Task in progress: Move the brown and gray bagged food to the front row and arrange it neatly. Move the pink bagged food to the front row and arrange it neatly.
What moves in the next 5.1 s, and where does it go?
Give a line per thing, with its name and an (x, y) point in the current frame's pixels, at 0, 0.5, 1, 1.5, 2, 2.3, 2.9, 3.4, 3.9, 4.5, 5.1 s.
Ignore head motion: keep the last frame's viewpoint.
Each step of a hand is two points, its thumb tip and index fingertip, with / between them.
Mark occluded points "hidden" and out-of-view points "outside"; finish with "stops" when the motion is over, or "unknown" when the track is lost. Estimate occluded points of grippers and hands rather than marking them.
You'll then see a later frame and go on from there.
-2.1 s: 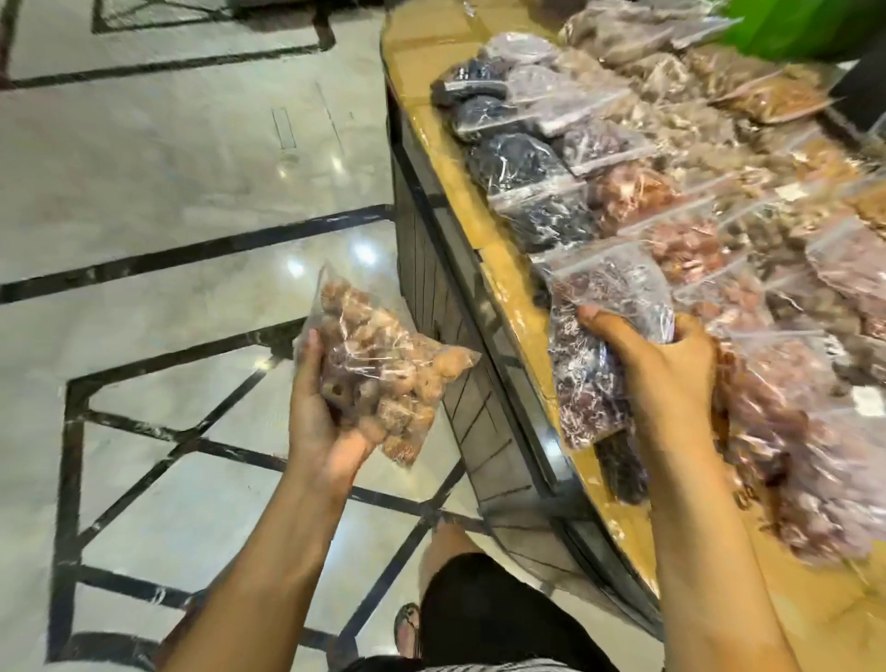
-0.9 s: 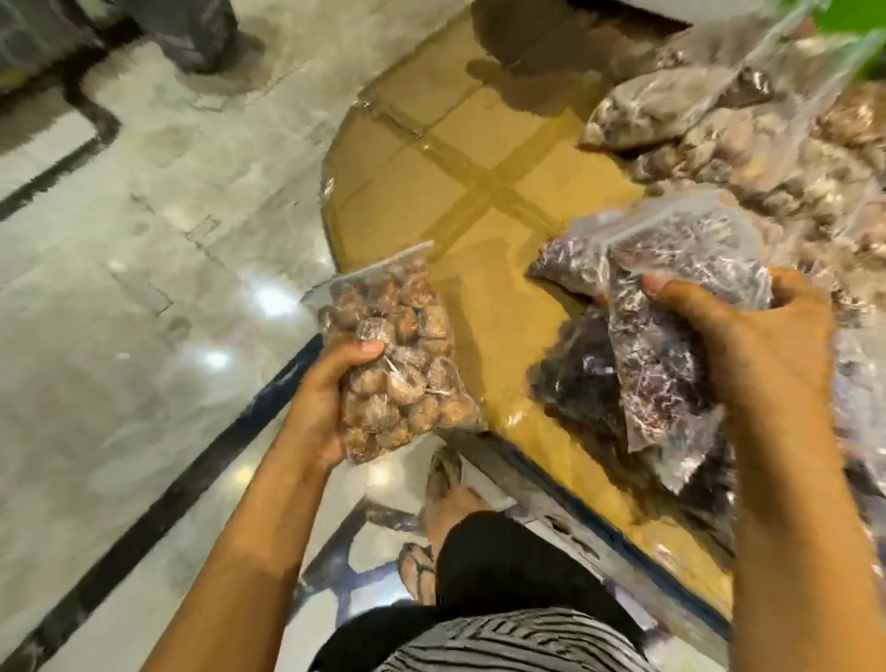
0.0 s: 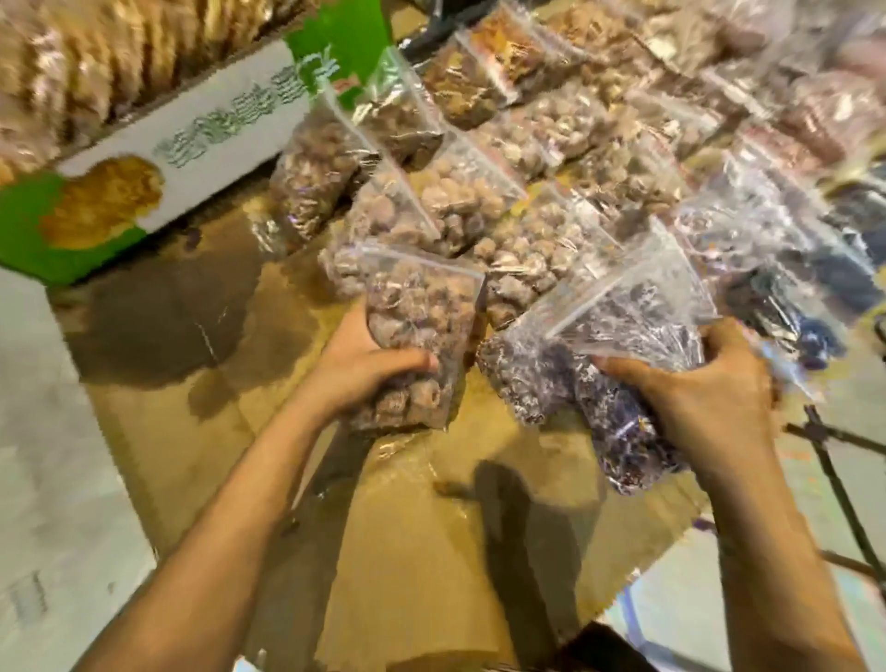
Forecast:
bag of round brown dried fruit: (413, 339) (480, 281) (452, 283) (452, 283) (452, 283) (452, 283) hidden hidden hidden hidden hidden
bag of gray-purple dried fruit: (640, 367) (633, 458) (468, 432) (504, 379) (511, 369) (481, 395) stops
bag of pale pink dried fruit: (744, 1) (744, 1) (744, 1) (744, 1) (744, 1) (744, 1) (744, 1) (744, 1) (744, 1) (744, 1) outside
left hand: (444, 361)/(406, 302) (463, 311)/(445, 236) (505, 418)/(471, 378) (551, 420)/(470, 333) (560, 398)/(473, 328) (787, 416)/(678, 363) outside outside outside/(872, 43) outside/(842, 44) outside
right hand: (599, 358)/(653, 340) (613, 432)/(675, 442) (561, 423)/(582, 443) (654, 532)/(684, 530) (765, 505)/(787, 490) outside outside outside outside outside outside

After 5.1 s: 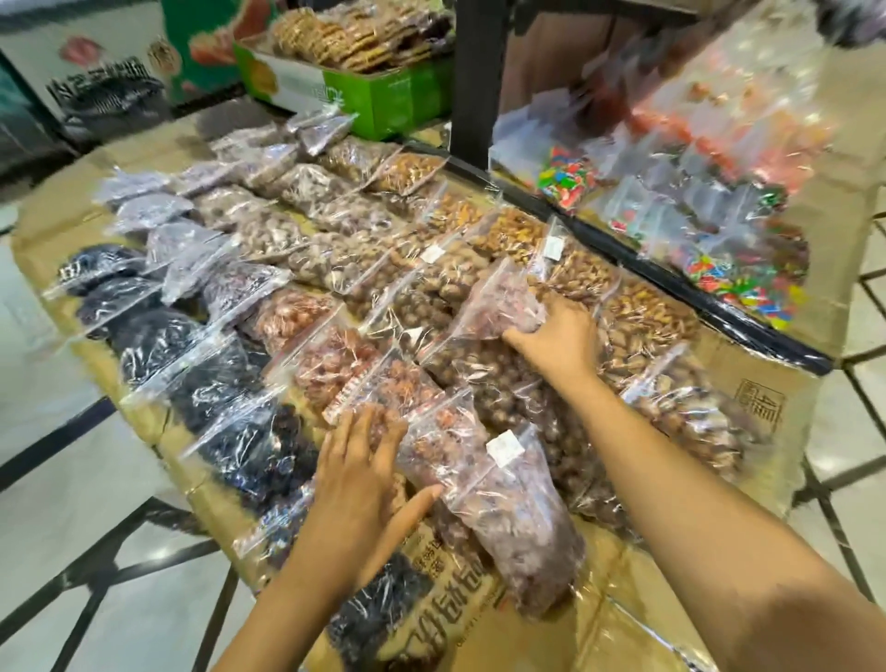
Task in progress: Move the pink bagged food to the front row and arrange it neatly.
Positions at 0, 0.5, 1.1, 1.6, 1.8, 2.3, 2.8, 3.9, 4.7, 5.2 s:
bag of pale pink dried fruit: (498, 305) (613, 571) (603, 569) (582, 576) (597, 567) (582, 601) (592, 563) (565, 546) (598, 579) (598, 579)
pink dried fruit bag with white label: (523, 524) (523, 524) (523, 524) (528, 517) (535, 530) (525, 504) (510, 497) stops
left hand: (443, 485)/(398, 404) (509, 460)/(476, 396) (534, 525)/(504, 440) (558, 507)/(513, 492) (549, 488)/(526, 498) (611, 554)/(569, 567) (580, 495)/(568, 532) (527, 512)/(516, 440) (383, 386)/(368, 365) (382, 346)/(379, 351)
right hand: (501, 324)/(539, 310) (587, 610)/(613, 565) (587, 591)/(623, 537) (549, 625)/(649, 539) (577, 636)/(664, 533) (581, 660)/(621, 531) (578, 659)/(664, 552) (548, 629)/(621, 506) (379, 445)/(469, 387) (378, 466)/(444, 388)

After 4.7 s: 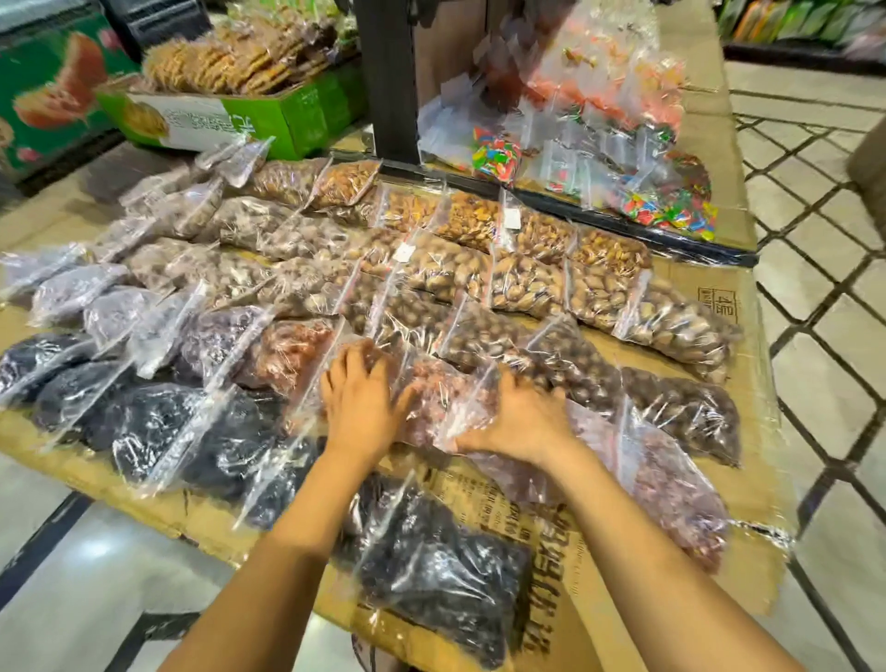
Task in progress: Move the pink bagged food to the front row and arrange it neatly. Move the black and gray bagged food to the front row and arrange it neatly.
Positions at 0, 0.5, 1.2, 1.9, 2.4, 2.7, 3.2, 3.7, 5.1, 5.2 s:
pink dried fruit bag with white label: (588, 446) (588, 446) (558, 455) (568, 457) stops
bag of reddish-pink dried fruit: (432, 399) (428, 396) (413, 388) (407, 396) (423, 392) (428, 392) (412, 403) (419, 410) stops
bag of reddish-pink dried fruit: (346, 381) (343, 377) (343, 377) (360, 383) (362, 382) (375, 378) (353, 384) stops
bag of black dried fruit: (446, 571) (446, 571) (446, 571) (446, 571) (446, 571) (446, 571) (446, 571) (419, 562) (357, 580) (357, 580)
bag of black dried fruit: (312, 499) (312, 499) (312, 499) (312, 499) (312, 499) (312, 499) (312, 499) (327, 509) (343, 515) (321, 504)
bag of black dried fruit: hidden hidden hidden hidden hidden hidden (218, 450) (218, 450) (259, 472) (258, 468)
left hand: (416, 388)/(389, 375) (409, 348)/(408, 353) (459, 401)/(471, 407) (353, 372)/(324, 344) (324, 357)/(313, 374) (320, 340)/(327, 349) (301, 380)/(301, 385) (348, 521)/(347, 455) (224, 438)/(206, 434) (225, 436)/(203, 436)
right hand: (444, 442)/(498, 362) (451, 461)/(481, 368) (545, 509)/(529, 389) (389, 450)/(417, 340) (353, 428)/(383, 329) (373, 433)/(386, 344) (352, 445)/(394, 342) (359, 635)/(409, 486) (280, 535)/(324, 438) (267, 517)/(316, 429)

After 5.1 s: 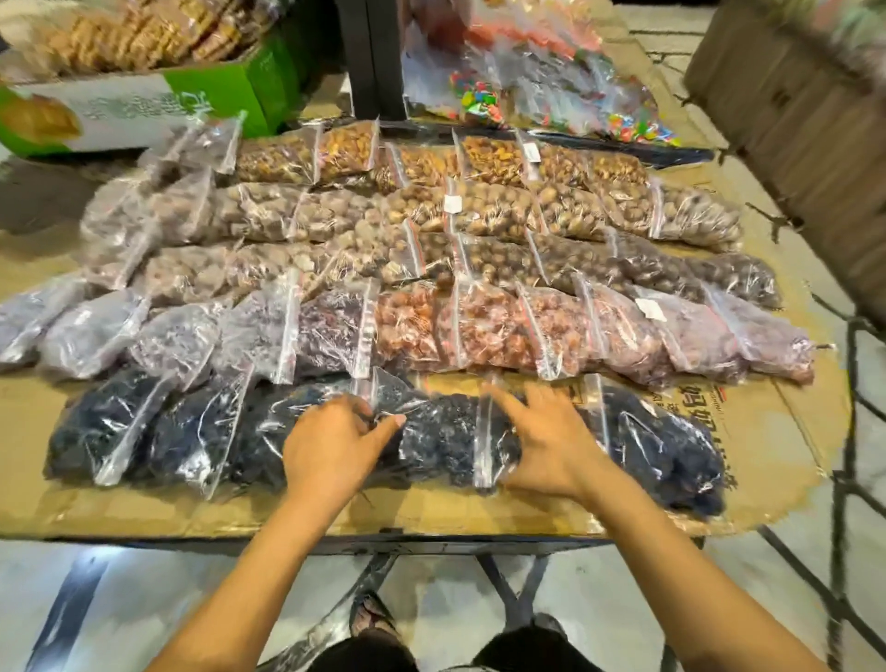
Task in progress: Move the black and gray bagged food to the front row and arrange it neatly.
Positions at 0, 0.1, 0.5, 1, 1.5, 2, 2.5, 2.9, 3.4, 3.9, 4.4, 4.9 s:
bag of gray-purple dried fruit: (30, 321) (30, 321) (30, 321) (30, 321) (30, 321) (30, 321) (30, 321) (30, 321) (30, 321) (43, 326) (72, 326) (79, 329)
bag of black dried fruit: (662, 450) (662, 450) (662, 450) (628, 440) (581, 435) (574, 441) stops
bag of black dried fruit: (533, 441) (519, 434) (511, 426) (528, 433) (492, 429) stops
bag of black dried fruit: (429, 436) (427, 432) (405, 419) (399, 420) (399, 420) (399, 420) (399, 420) (393, 421) (378, 427) (209, 404) hidden hidden
bag of gray-purple dried fruit: (94, 335) (94, 335) (94, 335) (94, 335) (94, 335) (94, 335) (94, 335) (94, 335) (94, 335) (91, 332) (78, 323) (121, 341)
left hand: (403, 408)/(369, 416) (401, 407)/(370, 417) (445, 434)/(417, 365) (528, 465)/(524, 383) (447, 410)/(402, 317) (262, 381)/(272, 268) (283, 340)/(278, 263) (119, 487)/(183, 373) (172, 469)/(187, 407) outside/(12, 275) outside/(16, 291) outside/(40, 278)
right hand: (490, 477)/(485, 381) (484, 461)/(487, 370) (513, 480)/(537, 376) (611, 476)/(636, 400) (562, 500)/(577, 381) (326, 308)/(370, 304) (335, 289)/(345, 284) (329, 411)/(362, 426) (324, 388)/(349, 392) (85, 307)/(150, 293) (81, 285)/(79, 275) (189, 339)/(239, 329)

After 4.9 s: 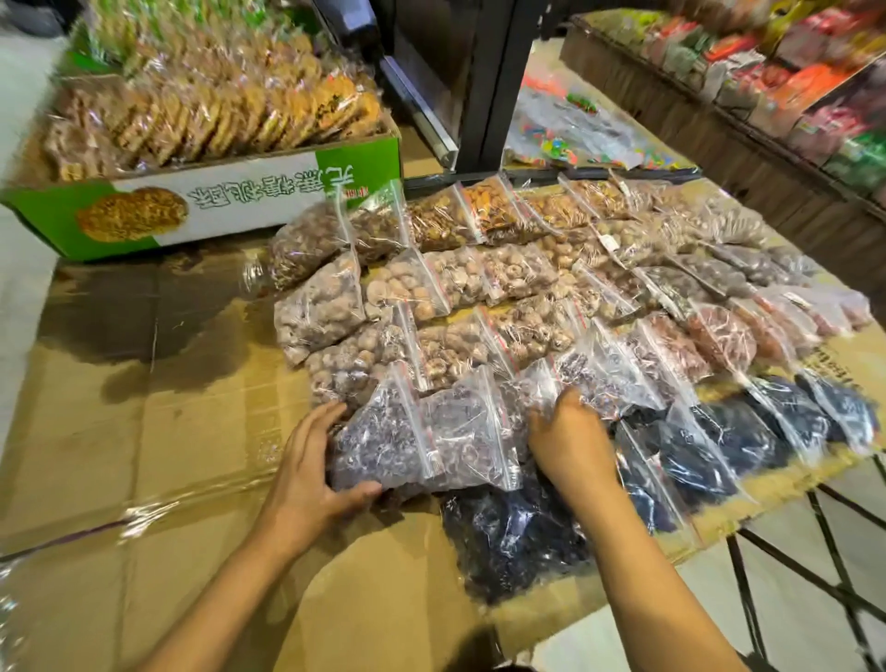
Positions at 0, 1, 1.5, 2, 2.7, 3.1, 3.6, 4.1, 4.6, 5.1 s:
bag of round brown dried fruit: (360, 363) (360, 363) (360, 363) (360, 363) (386, 355) (380, 351) (426, 326) (430, 337) (413, 348) (413, 348)
bag of powdery tan dried plums: (318, 309) (318, 309) (327, 286) (338, 277) (314, 301) stops
bag of round tan dried plums: (401, 288) (401, 288) (382, 276) (391, 283) stops
bag of round brown dried fruit: (450, 349) (450, 349) (450, 349) (450, 349) (454, 351) (457, 341) (491, 333) (491, 334) (480, 327) (480, 327)
bag of light brown dried fruit: hidden hidden hidden hidden hidden hidden hidden (592, 288) (588, 295) (577, 304)
left hand: (386, 480)/(346, 400) (364, 311)/(312, 257) (351, 299)/(319, 259) (361, 288)/(343, 247) (406, 371)/(370, 318) (403, 367)/(380, 318) (451, 343)/(429, 298) (463, 347)/(432, 285) (617, 278)/(574, 276) (581, 303)/(544, 316)
right hand: (536, 417)/(571, 395) (460, 299)/(473, 289) (406, 240)/(403, 249) (420, 261)/(416, 267) (477, 336)/(493, 315) (492, 306)/(488, 314) (523, 316)/(520, 318) (526, 308)/(524, 300) (607, 283)/(609, 283) (585, 280)/(596, 294)

